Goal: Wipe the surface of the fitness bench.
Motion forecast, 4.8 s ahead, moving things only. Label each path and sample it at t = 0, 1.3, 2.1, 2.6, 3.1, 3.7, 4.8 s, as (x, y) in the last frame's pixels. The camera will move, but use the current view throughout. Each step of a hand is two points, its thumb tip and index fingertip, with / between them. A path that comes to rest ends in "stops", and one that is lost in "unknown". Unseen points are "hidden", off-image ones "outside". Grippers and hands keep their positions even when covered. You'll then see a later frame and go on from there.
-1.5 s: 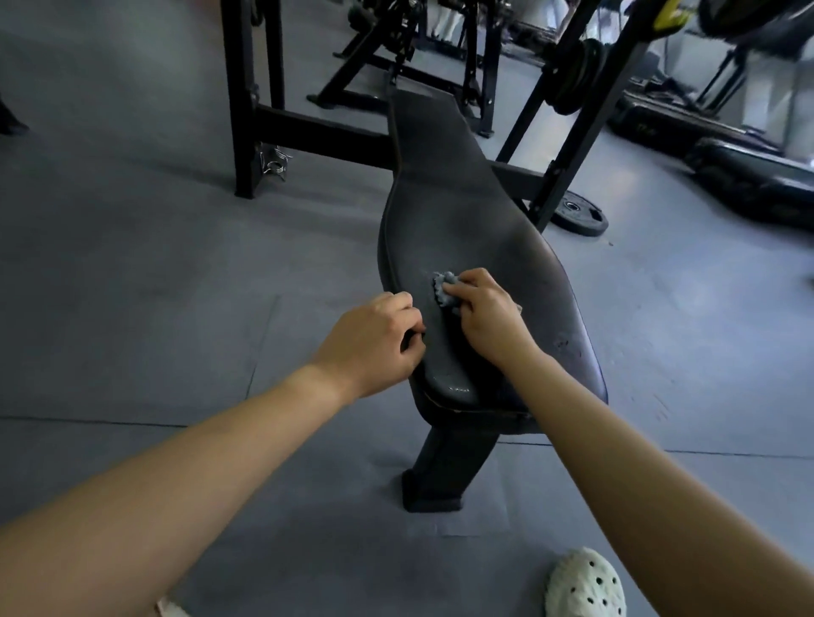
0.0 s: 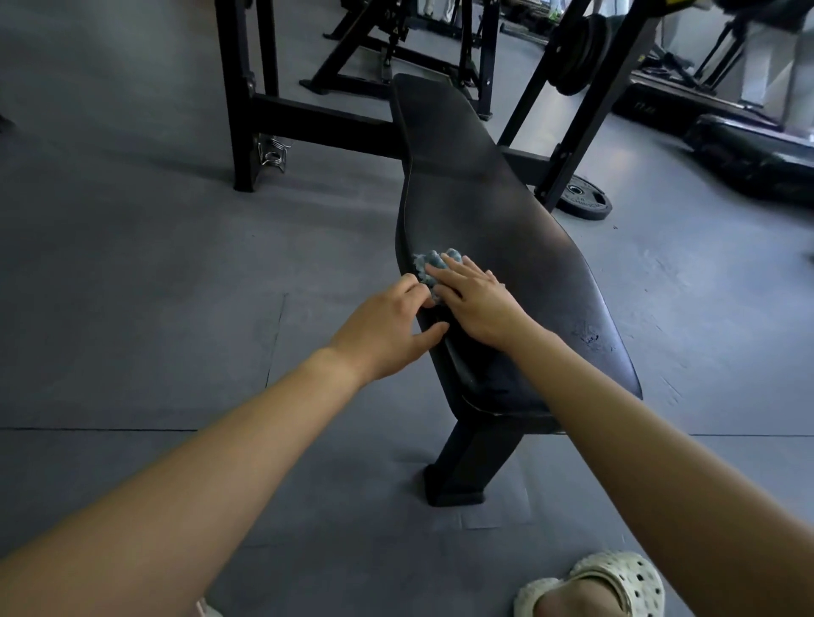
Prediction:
blue-gray cleaning cloth: (435, 268) (472, 237) (465, 311) (554, 356) (588, 382) (582, 408) (474, 350)
left hand: (447, 322)/(430, 303) (413, 252)/(416, 253) (439, 296)/(447, 293) (455, 327)/(453, 324) (453, 330)/(453, 327) (452, 332)/(455, 329) (423, 274)/(438, 273)
right hand: (442, 287)/(427, 265) (469, 244)/(462, 232) (448, 324)/(465, 300) (530, 352)/(553, 342) (568, 376)/(602, 372) (572, 406)/(613, 418) (444, 360)/(471, 328)

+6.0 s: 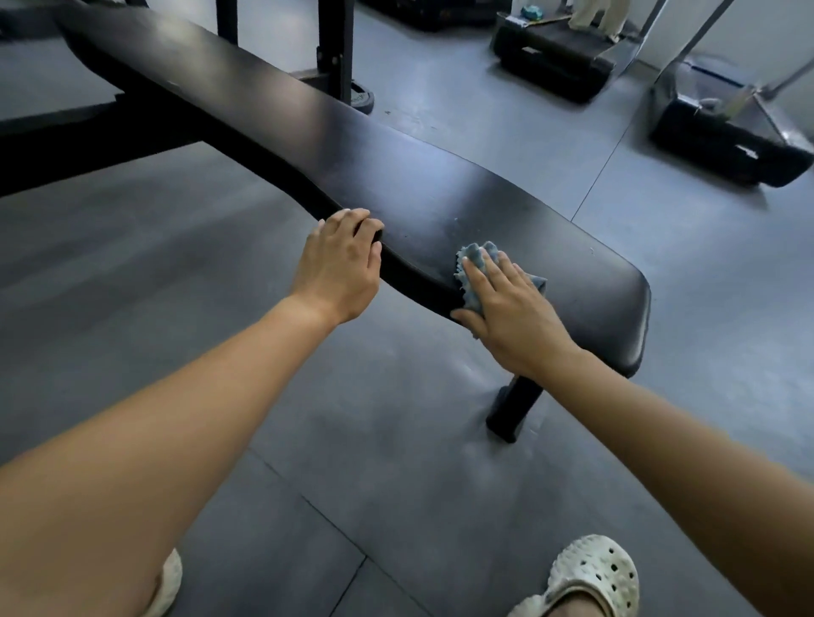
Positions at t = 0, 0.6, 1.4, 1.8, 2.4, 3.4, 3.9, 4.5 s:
blue-gray cleaning cloth: (485, 271) (419, 243) (395, 229) (359, 199) (344, 190) (266, 131) (249, 124) (231, 112)
left hand: (373, 244)/(373, 228) (344, 216)/(339, 204) (323, 220)/(333, 191) (309, 224)/(331, 194) (272, 172)/(278, 145) (168, 124)/(194, 94) (159, 120)/(197, 91) (153, 120)/(198, 96)
right hand: (455, 308)/(469, 256) (399, 289)/(412, 231) (383, 261)/(394, 212) (344, 237)/(347, 182) (331, 228)/(336, 181) (254, 166)/(260, 118) (239, 154)/(249, 115) (227, 138)/(228, 99)

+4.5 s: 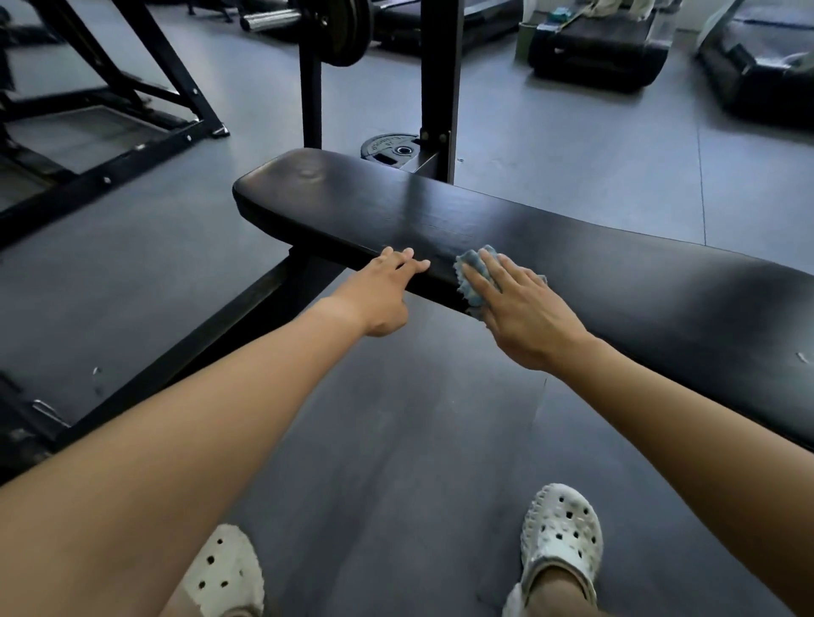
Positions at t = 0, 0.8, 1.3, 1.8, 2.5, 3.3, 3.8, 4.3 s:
blue-gray cleaning cloth: (478, 275) (345, 238) (312, 224) (312, 226) (286, 223) (261, 205) (270, 212) (244, 182)
left hand: (390, 299)/(422, 257) (310, 243)/(309, 210) (293, 227)/(291, 205) (270, 213)/(256, 191) (250, 212)/(248, 188) (238, 207)/(248, 189) (232, 213)/(238, 189) (246, 203)/(232, 191)
right hand: (479, 305)/(470, 260) (350, 260)/(342, 218) (312, 243)/(313, 201) (316, 248)/(314, 206) (308, 246)/(279, 206) (274, 229)/(252, 194) (279, 223)/(272, 195) (248, 178)/(244, 182)

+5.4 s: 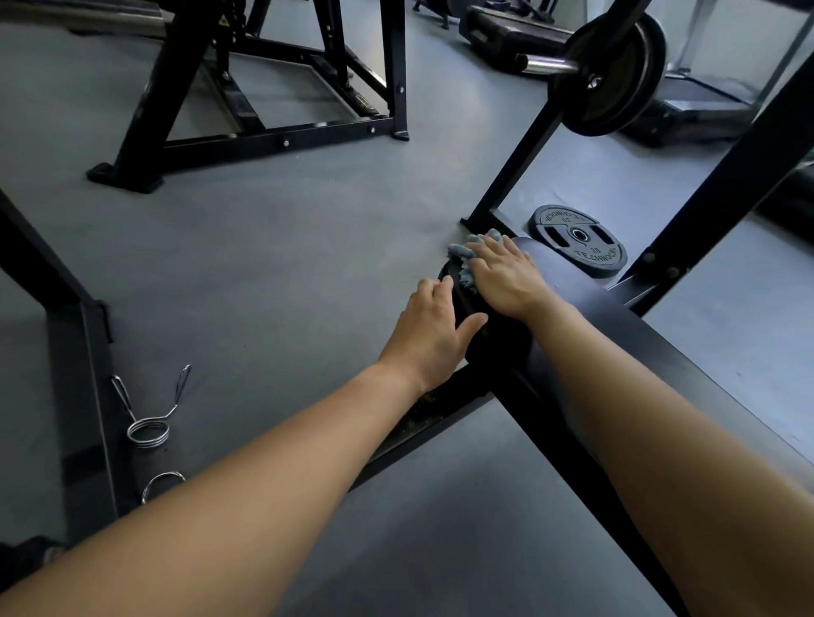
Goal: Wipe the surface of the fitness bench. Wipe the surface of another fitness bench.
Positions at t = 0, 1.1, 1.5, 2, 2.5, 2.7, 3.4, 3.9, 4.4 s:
blue-gray cleaning cloth: (472, 254) (513, 260) (510, 309) (499, 305) (518, 433) (448, 571) hidden hidden hidden
left hand: (482, 312)/(443, 275) (480, 314)/(444, 274) (477, 310)/(443, 276) (477, 355)/(466, 317) (460, 516)/(432, 465) outside/(388, 571) unknown
right hand: (475, 259)/(458, 242) (505, 267)/(512, 244) (505, 323)/(499, 288) (499, 321)/(496, 284) (545, 477)/(498, 443) (516, 594)/(433, 551) unknown

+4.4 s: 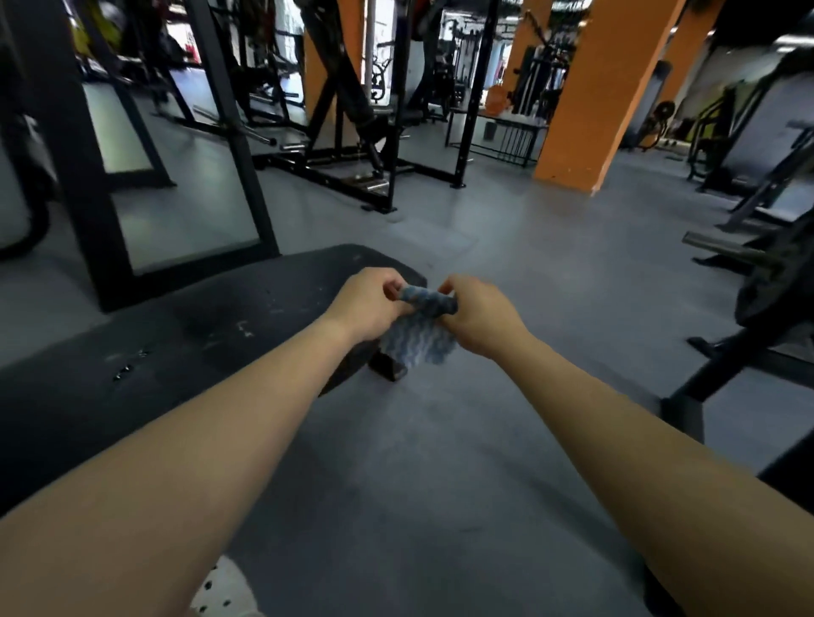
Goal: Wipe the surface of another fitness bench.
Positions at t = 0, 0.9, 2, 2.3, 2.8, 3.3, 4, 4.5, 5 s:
blue-gray cleaning cloth: (418, 323) (432, 231) (398, 273) (401, 271) (403, 272) (403, 278) (387, 284) (391, 270) (376, 264)
left hand: (412, 306)/(403, 305) (380, 271)/(378, 279) (390, 304)/(376, 295) (390, 308)/(376, 294) (388, 313)/(377, 294) (387, 322)/(370, 306) (383, 328)/(362, 306) (371, 317)/(360, 307) (362, 311)/(357, 310)
right hand: (443, 316)/(443, 303) (431, 241)/(438, 241) (391, 288)/(376, 279) (390, 286)/(379, 276) (391, 282)/(385, 273) (390, 286)/(384, 277) (375, 301)/(361, 291) (378, 281)/(366, 273) (363, 278)/(353, 274)

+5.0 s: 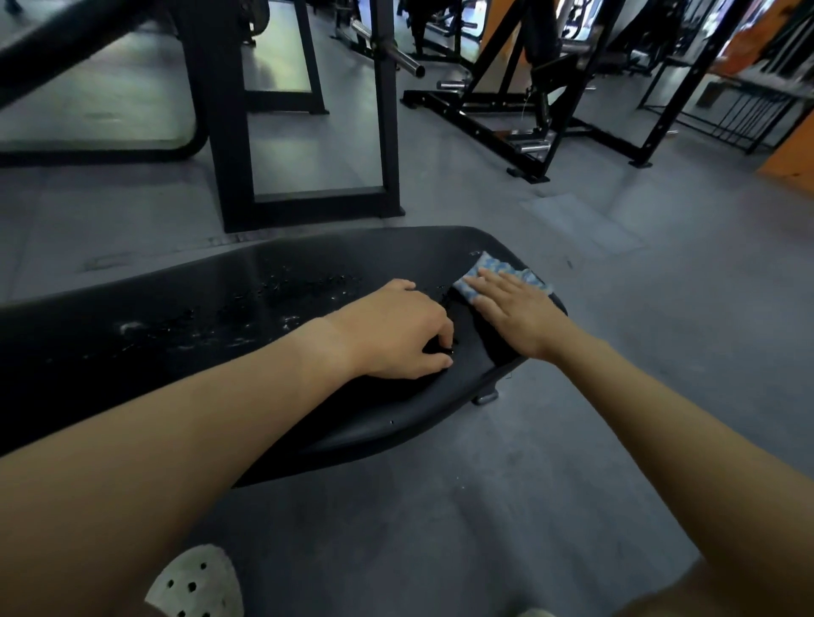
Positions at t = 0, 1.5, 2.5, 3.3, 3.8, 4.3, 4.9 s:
blue-gray cleaning cloth: (500, 277) (472, 267) (461, 240) (483, 265) (509, 270) (519, 285) (543, 300)
left hand: (453, 354)/(449, 344) (398, 275)/(420, 274) (406, 272)/(419, 274) (411, 275)/(418, 278) (468, 304)/(451, 286) (502, 353)/(481, 316) (504, 353)/(479, 329)
right hand: (474, 295)/(463, 279) (452, 287)/(440, 266) (436, 251)/(430, 234) (466, 284)/(455, 263) (488, 282)/(484, 261) (520, 295)/(511, 285) (547, 311)/(543, 292)

